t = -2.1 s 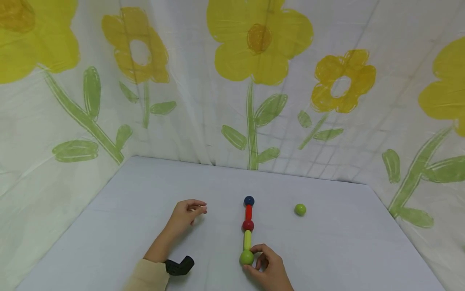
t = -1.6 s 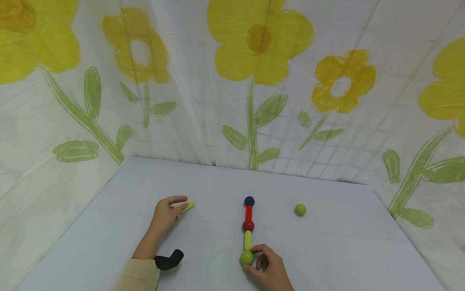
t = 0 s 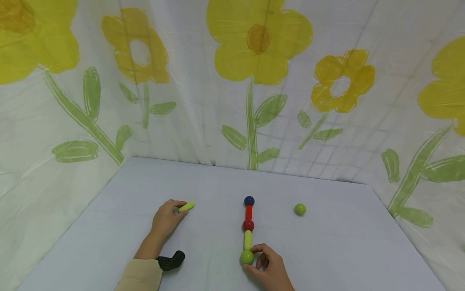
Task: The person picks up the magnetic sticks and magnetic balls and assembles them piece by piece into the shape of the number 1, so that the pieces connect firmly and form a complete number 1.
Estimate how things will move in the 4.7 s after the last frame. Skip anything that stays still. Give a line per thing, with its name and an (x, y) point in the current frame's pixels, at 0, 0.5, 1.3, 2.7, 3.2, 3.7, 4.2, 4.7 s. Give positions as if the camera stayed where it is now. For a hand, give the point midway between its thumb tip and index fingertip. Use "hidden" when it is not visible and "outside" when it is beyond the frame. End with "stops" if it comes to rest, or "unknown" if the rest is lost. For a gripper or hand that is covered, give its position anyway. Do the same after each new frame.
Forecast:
yellow-green magnetic stick: (186, 207) (188, 205) (211, 207) (234, 232) (239, 238) (241, 242) stops
chain of magnetic balls and sticks: (248, 227) (249, 226) (249, 221) (251, 209) stops
left hand: (183, 209) (184, 206) (208, 210) (233, 234) (236, 240) (239, 242) (239, 242) (240, 247)
right hand: (243, 257) (244, 256) (246, 249) (248, 235) (248, 230) stops

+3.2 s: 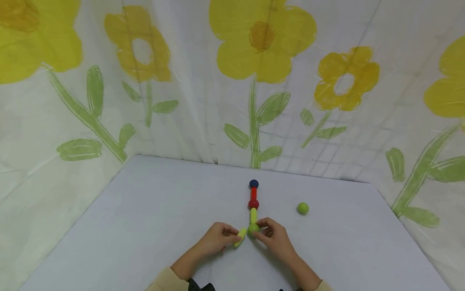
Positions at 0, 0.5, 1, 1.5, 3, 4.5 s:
yellow-green magnetic stick: (240, 237) (243, 240) (244, 240) (245, 242) (253, 247) (252, 247)
left hand: (238, 238) (241, 241) (241, 241) (241, 246) (252, 249) (251, 250)
right hand: (250, 229) (251, 229) (251, 228) (251, 229) (250, 228) (286, 205)

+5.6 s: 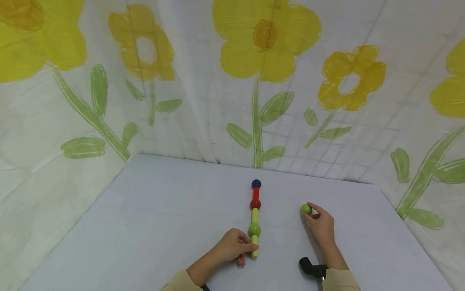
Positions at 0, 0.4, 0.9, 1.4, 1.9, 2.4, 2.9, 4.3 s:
green magnetic ball: (306, 209) (306, 211) (303, 214) (299, 218) (290, 228) (281, 238) (275, 247) (256, 267)
right hand: (303, 209) (303, 210) (301, 213) (295, 217) (287, 227) (277, 237) (269, 247) (253, 267)

